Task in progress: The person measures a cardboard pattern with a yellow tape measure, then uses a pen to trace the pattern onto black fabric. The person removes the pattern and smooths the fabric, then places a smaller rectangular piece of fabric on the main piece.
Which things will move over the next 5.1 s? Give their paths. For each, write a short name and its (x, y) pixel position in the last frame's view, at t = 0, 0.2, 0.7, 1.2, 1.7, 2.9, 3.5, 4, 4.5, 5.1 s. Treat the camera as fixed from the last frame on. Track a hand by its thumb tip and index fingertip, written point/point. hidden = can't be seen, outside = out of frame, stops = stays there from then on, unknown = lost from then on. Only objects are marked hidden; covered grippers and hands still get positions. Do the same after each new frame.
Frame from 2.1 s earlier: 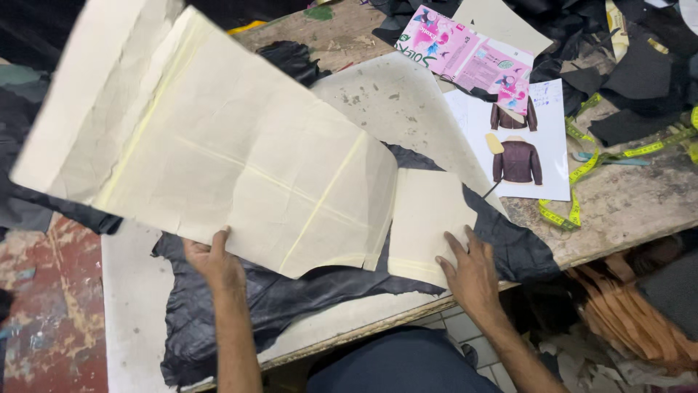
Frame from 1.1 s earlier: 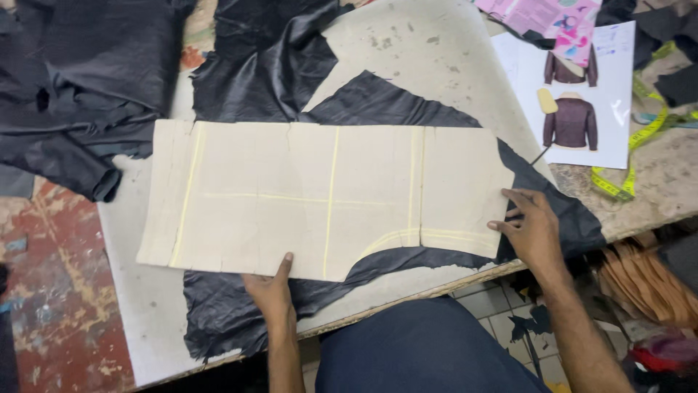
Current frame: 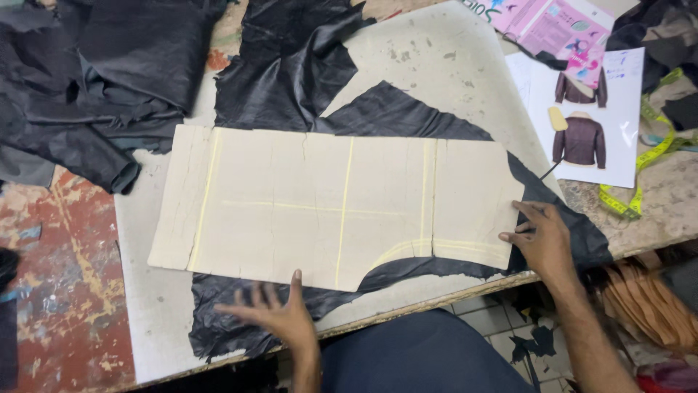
small cardboard yoke pattern: (474, 202) (474, 203) (475, 204) (471, 200) (464, 196) (460, 197) (460, 198) (455, 192) stops
left hand: (294, 279)/(218, 298) (346, 311)/(342, 289) (339, 312)/(343, 295) (336, 302)/(337, 298) (339, 277)/(316, 269) (343, 281)/(309, 262) (339, 282)/(309, 268) (342, 282)/(313, 271) stops
right hand: (502, 236)/(513, 203) (501, 238)/(513, 203) (494, 247)/(511, 202) (491, 244)/(506, 190) (482, 238)/(493, 184) (475, 240)/(480, 188) (478, 240)/(471, 184) (472, 229)/(474, 169) stops

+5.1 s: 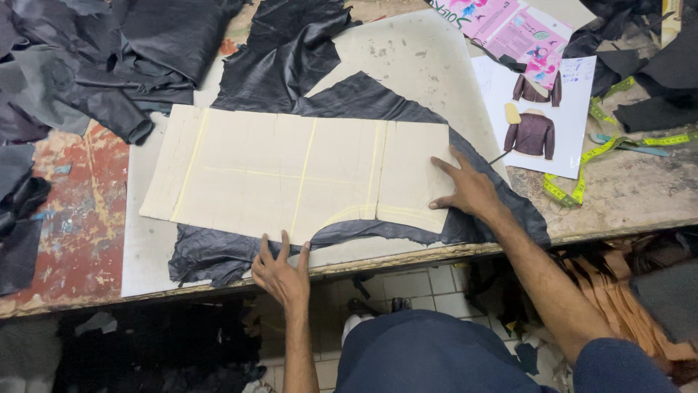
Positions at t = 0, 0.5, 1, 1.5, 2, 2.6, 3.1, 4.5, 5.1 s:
left hand: (310, 248)/(286, 236) (308, 250)/(285, 238) (307, 250)/(286, 237) (308, 249)/(285, 237) (301, 248)/(284, 236) (302, 244)/(279, 235) (304, 243)/(302, 182) (308, 229)/(305, 180) (305, 232)/(302, 185)
right hand: (431, 211)/(434, 158) (432, 217)/(436, 165) (430, 216)/(435, 167) (432, 216)/(435, 166) (431, 215)/(431, 166) (431, 214)/(432, 166) (340, 238)/(325, 231) (294, 251)/(298, 248) (362, 343)/(345, 338)

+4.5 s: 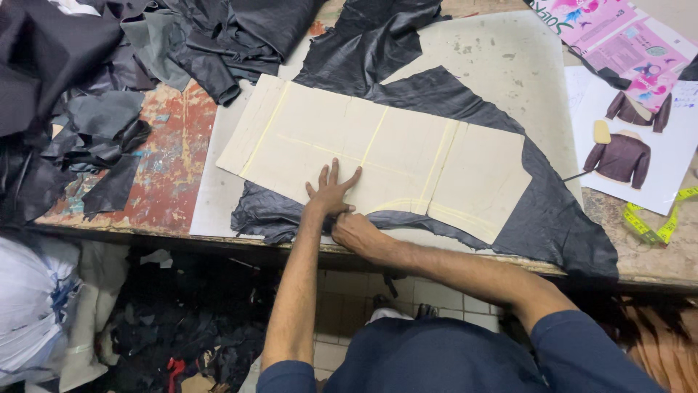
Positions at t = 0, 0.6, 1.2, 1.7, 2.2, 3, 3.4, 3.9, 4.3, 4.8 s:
teal-handled cutting knife: outside outside outside outside outside (507, 197) (343, 221) (342, 216) (348, 222) (380, 243)
left hand: (359, 213)/(366, 165) (355, 216)/(362, 171) (350, 219)/(358, 176) (347, 223)/(355, 180) (353, 219)/(360, 175) (343, 218)/(360, 168) stops
right hand: (343, 231)/(347, 228) (393, 332)/(377, 323) outside outside outside (525, 217)/(519, 198) (363, 228)/(344, 217) (365, 225)/(344, 217) (370, 227)/(352, 222) (401, 253)/(385, 240)

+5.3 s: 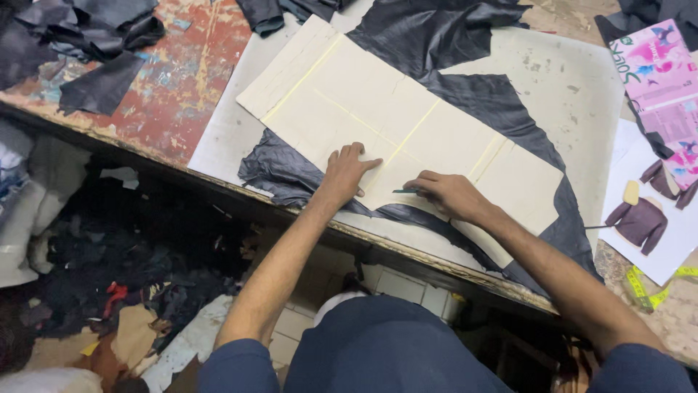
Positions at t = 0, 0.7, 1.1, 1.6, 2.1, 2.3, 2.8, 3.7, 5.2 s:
teal-handled cutting knife: (410, 191) (391, 208) (408, 199) (437, 206) (473, 234) (494, 254) (492, 252) (516, 306) (550, 242)
left hand: (360, 195)/(380, 160) (376, 213)/(376, 175) (370, 206)/(377, 179) (362, 199)/(373, 173) (362, 199)/(370, 172) (362, 200)/(370, 173) (363, 198)/(373, 171) (443, 241)/(463, 220) (490, 273)/(545, 227)
right hand: (432, 198)/(406, 186) (406, 207)/(382, 205) (428, 206)/(402, 197) (445, 215)/(433, 205) (471, 240)/(463, 227) (498, 266)/(488, 249) (512, 262)/(493, 249) (515, 296)/(530, 283) (544, 240)/(560, 234)

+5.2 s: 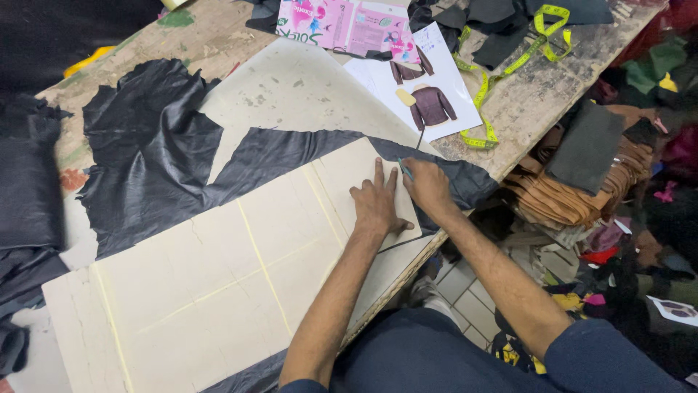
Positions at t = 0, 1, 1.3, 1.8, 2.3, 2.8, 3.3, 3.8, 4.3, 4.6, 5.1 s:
large cardboard pattern with yellow lines: (202, 295) (202, 295) (202, 295) (202, 295) (202, 295) (202, 295) (202, 295) (214, 287) stops
teal-handled cutting knife: (406, 171) (395, 155) (375, 143) (393, 165) (421, 152) (423, 149) (385, 187) stops
black leather offcut: hidden hidden hidden (448, 191) (447, 185) (437, 187) (454, 176) stops
left hand: (410, 233)/(392, 167) (390, 208)/(375, 159) (391, 210)/(362, 147) (391, 210)/(361, 143) (390, 210)/(360, 142) (391, 203)/(364, 142) (251, 220)/(219, 199) (231, 206)/(216, 200) (228, 203)/(218, 201) stops
right hand: (403, 175)/(403, 161) (391, 159)/(388, 142) (373, 144)/(369, 131) (393, 170)/(386, 156) (438, 154)/(410, 156) (435, 152)/(425, 139) (380, 202)/(375, 172) stops

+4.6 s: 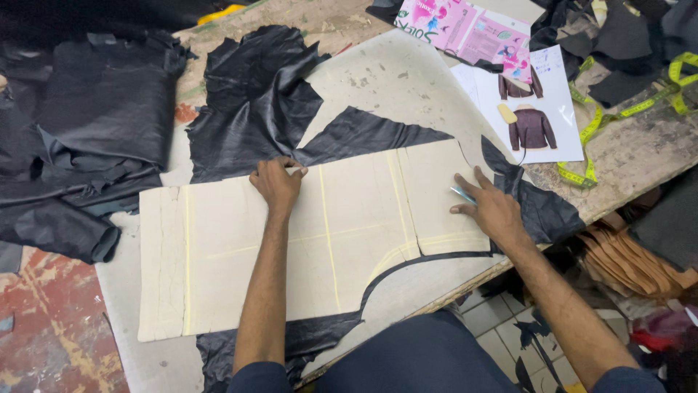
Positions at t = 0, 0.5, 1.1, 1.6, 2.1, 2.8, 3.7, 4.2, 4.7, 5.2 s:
teal-handled cutting knife: (464, 196) (466, 196) (466, 198) (464, 197) (464, 195) (464, 193) (327, 160) (325, 162) (367, 153) (442, 139)
left hand: (305, 171)/(298, 167) (306, 170)/(299, 169) (305, 170)/(299, 167) (304, 172)/(299, 169) (305, 170)/(300, 169) (308, 168)/(322, 153) (329, 183)/(318, 150) (325, 184)/(316, 147) (320, 188)/(312, 149) (318, 185)/(311, 144)
right hand: (450, 212)/(456, 176) (451, 214)/(458, 178) (450, 212)/(457, 176) (450, 213)/(457, 178) (451, 212)/(457, 177) (451, 212)/(457, 172) (339, 160)/(332, 155) (335, 166)/(323, 158) (373, 160)/(359, 150) (448, 149)/(432, 138)

